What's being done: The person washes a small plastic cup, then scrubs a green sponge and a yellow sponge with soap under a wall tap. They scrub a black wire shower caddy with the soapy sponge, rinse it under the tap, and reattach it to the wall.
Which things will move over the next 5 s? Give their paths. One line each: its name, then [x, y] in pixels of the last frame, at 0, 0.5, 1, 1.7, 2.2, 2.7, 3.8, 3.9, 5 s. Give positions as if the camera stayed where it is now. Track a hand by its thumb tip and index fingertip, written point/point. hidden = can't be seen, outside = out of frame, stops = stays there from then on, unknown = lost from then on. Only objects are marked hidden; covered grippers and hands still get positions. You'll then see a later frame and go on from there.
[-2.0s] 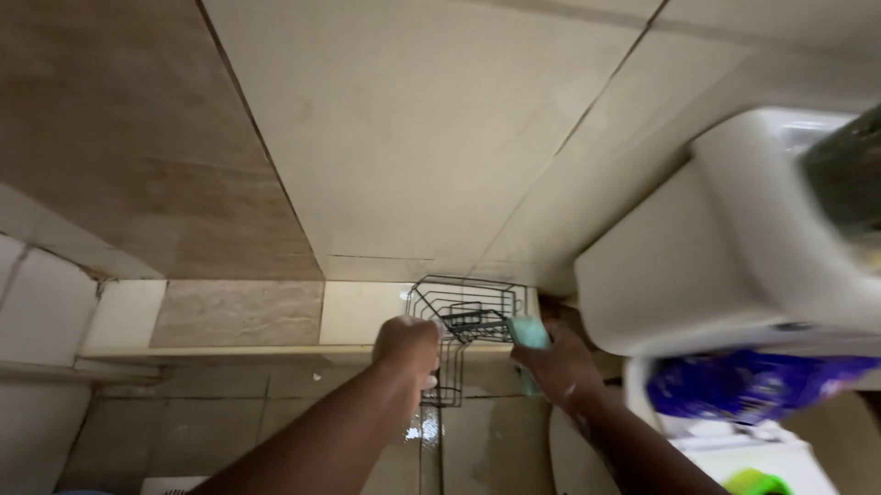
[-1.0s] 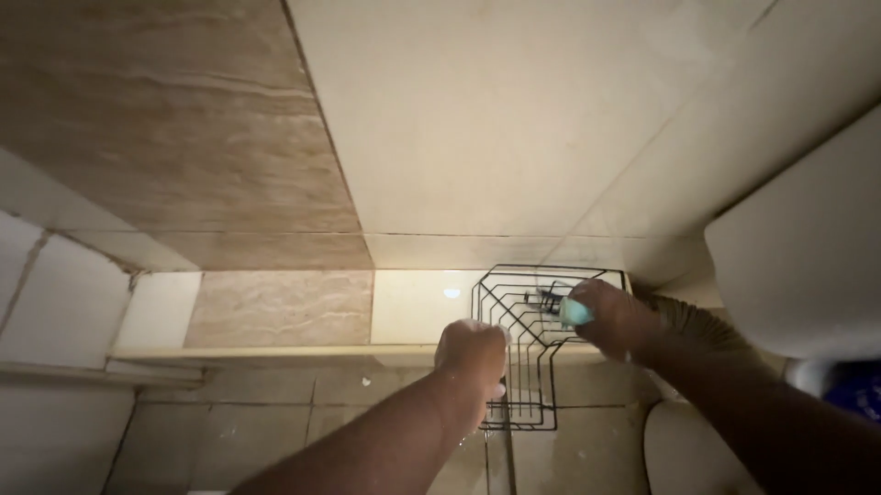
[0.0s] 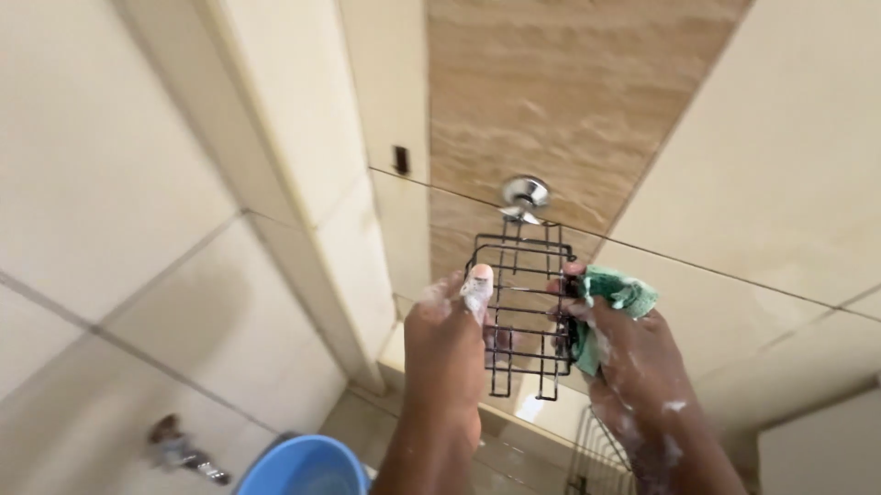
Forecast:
small black wire soap basket: [523, 305] [383, 218] [143, 69] outside hidden outside outside outside hidden
green sponge: [614, 298] [539, 146] outside outside outside outside outside outside outside
left hand: [485, 275]/[491, 284] [298, 176]/[355, 217] outside/[210, 39] unknown
right hand: [583, 296]/[569, 289] [463, 189]/[461, 138] outside unknown

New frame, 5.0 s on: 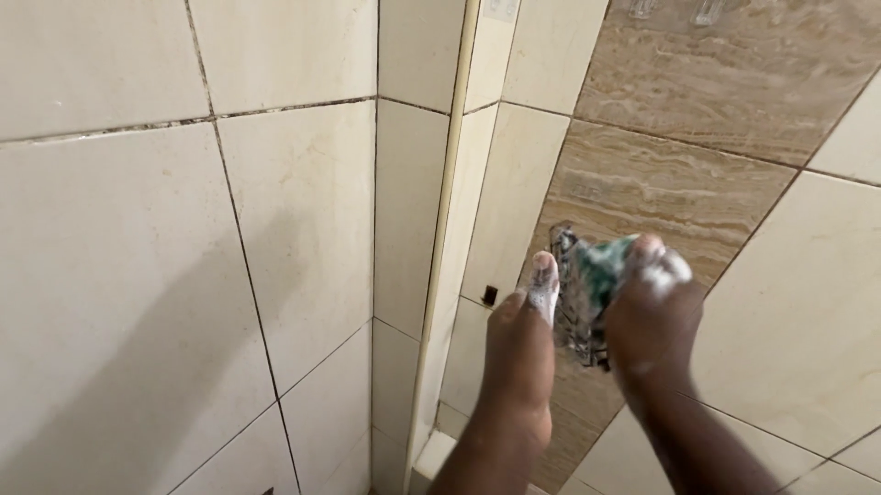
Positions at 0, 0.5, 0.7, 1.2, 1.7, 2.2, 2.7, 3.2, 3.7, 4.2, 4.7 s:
small black wire soap basket: [574, 298] [566, 297] [541, 279] [493, 245] [477, 271] [465, 263] [512, 257] [585, 303] [540, 324] [571, 339] [527, 249]
green sponge: [606, 267] [611, 271] [634, 244] [534, 265] [496, 305] [497, 331] [581, 296] [599, 323] [600, 313] [599, 270] [552, 265]
left hand: [542, 265]/[554, 295] [520, 264]/[520, 303] [510, 260]/[517, 281] [492, 264]/[523, 270] [467, 297]/[510, 301] [449, 274]/[488, 271] [476, 262]/[526, 240] [522, 280]/[495, 272] [521, 283]/[511, 289] [567, 273]/[536, 296] [503, 251]/[552, 260]
right hand: [619, 254]/[603, 269] [660, 264]/[618, 272] [672, 261]/[658, 261] [515, 274]/[527, 239] [483, 293]/[487, 276] [477, 316]/[484, 285] [539, 286]/[552, 280] [607, 290]/[586, 296] [611, 251]/[585, 280] [616, 249]/[606, 279] [541, 272]/[545, 245]

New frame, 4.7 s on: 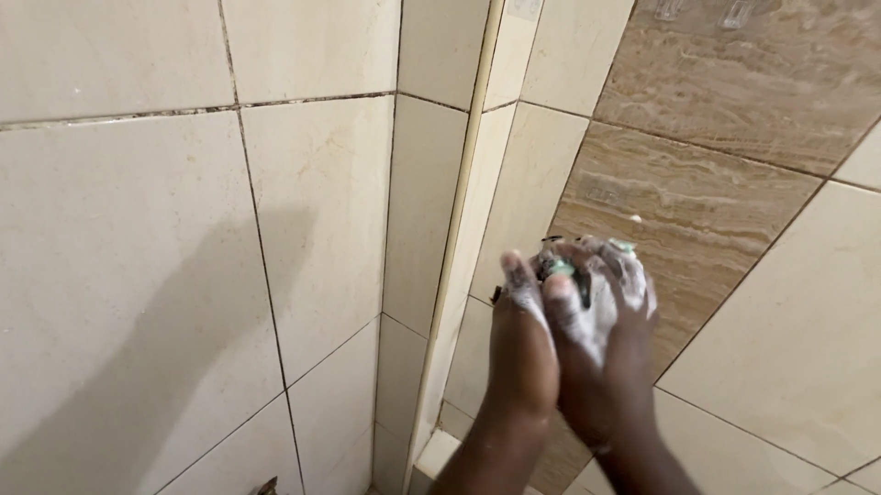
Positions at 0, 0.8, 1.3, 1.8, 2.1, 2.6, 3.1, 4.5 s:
small black wire soap basket: [553, 254] [586, 331] [598, 327] [582, 319] [586, 305] [564, 291] [552, 290] [572, 289]
green sponge: [578, 272] [633, 297] [655, 264] [648, 274] [644, 263] [675, 243] [638, 265] [689, 276]
left hand: [529, 254]/[578, 267] [547, 275]/[565, 303] [602, 350]/[599, 305] [588, 360]/[585, 324] [578, 356]/[580, 327] [558, 348]/[581, 326] [547, 307]/[557, 279] [555, 309]/[552, 291]
right hand: [567, 278]/[571, 251] [664, 269]/[651, 291] [637, 231]/[657, 235] [576, 277]/[590, 275] [646, 237]/[641, 246] [631, 231]/[621, 232] [605, 253]/[598, 251] [652, 280]/[647, 282]

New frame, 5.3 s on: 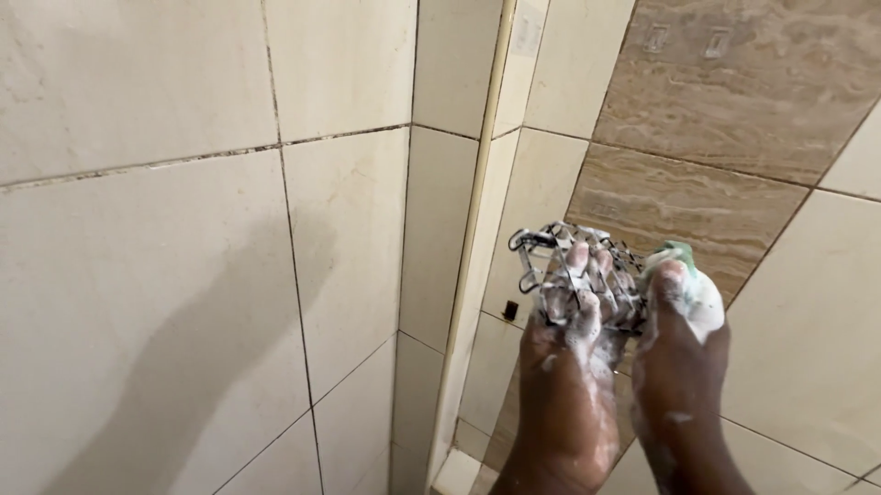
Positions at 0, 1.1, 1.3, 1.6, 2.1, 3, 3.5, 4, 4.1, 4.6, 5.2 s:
small black wire soap basket: [578, 281] [612, 275] [577, 302] [566, 323] [563, 279] [561, 309] [561, 328] [567, 330] [552, 312] [556, 320] [557, 335]
green sponge: [680, 275] [685, 268] [643, 289] [659, 296] [583, 262] [590, 290] [642, 256] [625, 279] [597, 287] [594, 300] [604, 279]
left hand: [580, 298]/[575, 245] [565, 285]/[542, 285] [559, 290]/[530, 284] [531, 274]/[537, 300] [572, 276]/[580, 276] [550, 276]/[554, 269] [517, 279]/[529, 284] [529, 274]/[548, 277] [505, 267]/[522, 265] [540, 270]/[551, 271] [505, 262]/[524, 252]
right hand: [652, 274]/[632, 271] [632, 263]/[638, 274] [615, 274]/[612, 302] [668, 256]/[651, 266] [588, 279]/[604, 261] [586, 306]/[595, 293] [630, 268]/[623, 261] [652, 278]/[639, 284] [622, 293]/[623, 287] [575, 319]/[583, 313] [599, 276]/[597, 286]

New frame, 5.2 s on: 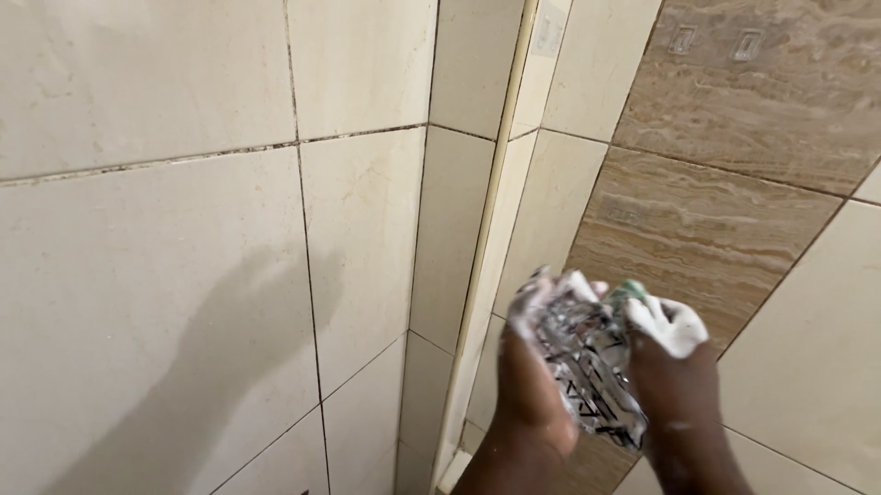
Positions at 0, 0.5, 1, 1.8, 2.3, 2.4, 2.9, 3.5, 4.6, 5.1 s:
small black wire soap basket: [589, 360] [590, 347] [583, 337] [598, 300] [613, 342] [616, 337] [564, 272] [541, 296] [548, 294] [549, 306]
green sponge: [637, 301] [623, 322] [646, 319] [637, 318] [692, 282] [699, 269] [662, 262] [605, 289] [604, 274] [561, 319]
left hand: [535, 281]/[553, 270] [560, 276]/[531, 281] [580, 308]/[589, 315] [597, 346]/[628, 326] [591, 352]/[605, 334] [591, 348]/[616, 331] [508, 294]/[541, 258] [516, 263]/[513, 267] [495, 260]/[548, 255] [499, 267]/[549, 266]
right hand: [633, 298]/[630, 308] [637, 314]/[626, 303] [649, 306]/[647, 321] [601, 337]/[598, 305] [646, 260]/[643, 266] [664, 245]/[651, 275] [645, 281]/[638, 259] [585, 340]/[591, 296] [599, 294]/[606, 268] [571, 350]/[556, 318]

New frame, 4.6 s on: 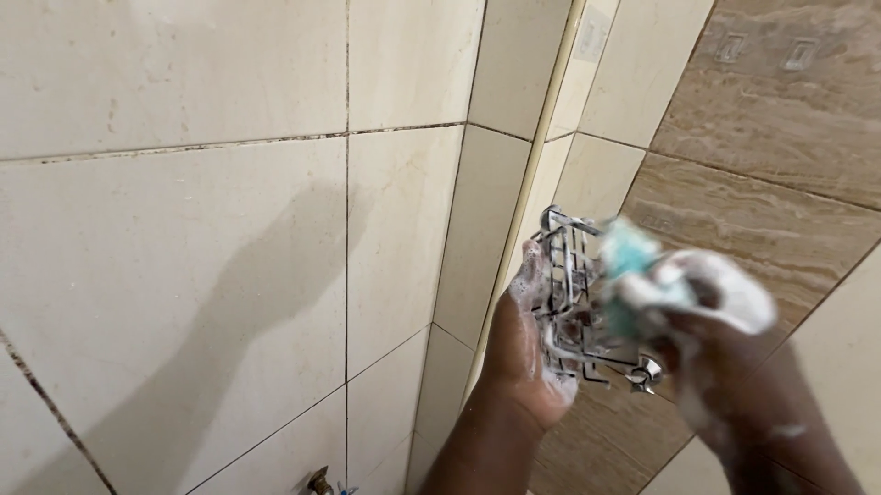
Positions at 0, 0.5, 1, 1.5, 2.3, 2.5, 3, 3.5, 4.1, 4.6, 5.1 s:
small black wire soap basket: [574, 296] [574, 307] [567, 282] [576, 291] [555, 304] [544, 293] [605, 290] [557, 290] [571, 310] [569, 298] [575, 301]
green sponge: [633, 278] [584, 321] [579, 288] [600, 307] [657, 286] [587, 290] [666, 296] [654, 297] [673, 276] [661, 279] [628, 295]
left hand: [522, 258]/[575, 256] [525, 266]/[576, 267] [533, 244]/[577, 246] [543, 249]/[569, 246] [526, 247]/[533, 263] [509, 252]/[510, 271] [539, 269]/[501, 263] [501, 266]/[508, 276] [542, 322]/[547, 289] [552, 319]/[557, 274] [565, 333]/[567, 291]
right hand: [628, 298]/[635, 273] [594, 353]/[579, 320] [575, 344]/[564, 313] [568, 312]/[561, 302] [614, 326]/[624, 305] [584, 325]/[589, 308] [685, 279]/[643, 289] [653, 298]/[639, 303] [650, 298]/[647, 285] [619, 282]/[627, 253] [625, 292]/[627, 285]

